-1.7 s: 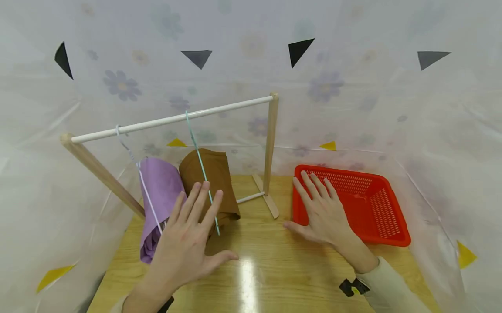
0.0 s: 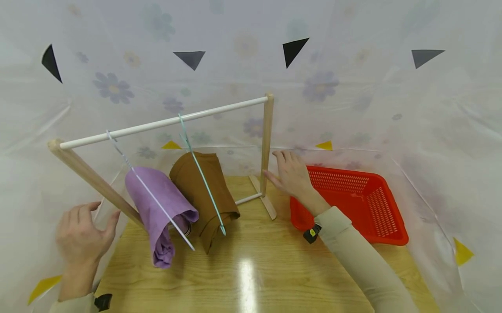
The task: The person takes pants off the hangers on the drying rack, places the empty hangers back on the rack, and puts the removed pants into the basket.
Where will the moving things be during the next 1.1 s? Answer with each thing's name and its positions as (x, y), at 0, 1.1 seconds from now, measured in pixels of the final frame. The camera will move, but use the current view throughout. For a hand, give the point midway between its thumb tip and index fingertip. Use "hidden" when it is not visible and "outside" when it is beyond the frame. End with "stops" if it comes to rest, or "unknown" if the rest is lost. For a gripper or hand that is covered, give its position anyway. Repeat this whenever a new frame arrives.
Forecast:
left hand: (108, 209) (119, 206)

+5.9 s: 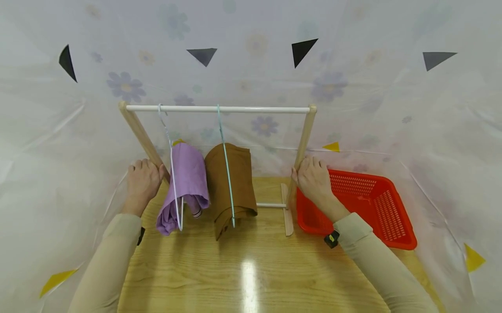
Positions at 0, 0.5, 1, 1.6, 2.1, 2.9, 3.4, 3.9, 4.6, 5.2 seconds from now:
purple pants: (185, 183) (185, 183) (185, 183) (185, 183) (185, 183) (185, 183) (185, 183) (191, 178) (189, 173) (189, 171)
left hand: (157, 168) (157, 167) (158, 170) (160, 177) (159, 174) (170, 172) (182, 174) (185, 180) (174, 186) (167, 186)

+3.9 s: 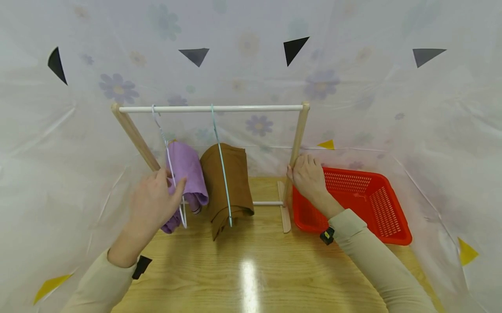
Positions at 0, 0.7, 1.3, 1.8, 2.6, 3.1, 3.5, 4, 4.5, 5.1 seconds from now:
purple pants: (186, 179) (184, 174) (184, 172) (183, 170) (182, 163) (181, 162) (180, 166) (178, 173) (177, 179) (171, 183)
pale lavender hanger: (169, 159) (164, 152) (163, 152) (163, 150) (158, 146) (155, 146) (152, 151) (149, 157) (148, 161) (138, 168)
left hand: (180, 181) (169, 187) (162, 187) (157, 185) (151, 182) (145, 187) (141, 196) (137, 209) (136, 215) (127, 222)

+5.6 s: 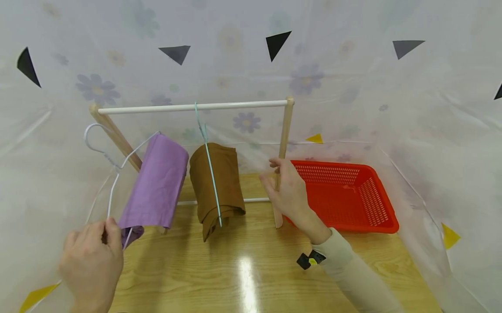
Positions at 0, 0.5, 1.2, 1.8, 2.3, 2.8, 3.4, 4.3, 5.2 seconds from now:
right hand: (268, 168) (237, 175) (198, 186) (175, 193) (178, 199) (172, 205) stops

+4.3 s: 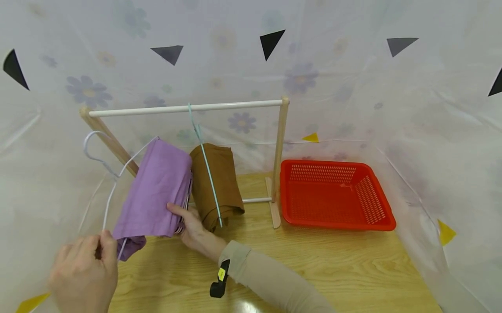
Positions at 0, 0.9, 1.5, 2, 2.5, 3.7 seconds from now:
purple pants: (154, 192) (154, 195) (154, 196) (157, 196) (161, 196) (180, 189)
left hand: (102, 244) (106, 239) (109, 234) (108, 235) (107, 234) (109, 231)
right hand: (169, 205) (165, 205) (166, 201) (168, 202) (174, 199) (202, 188)

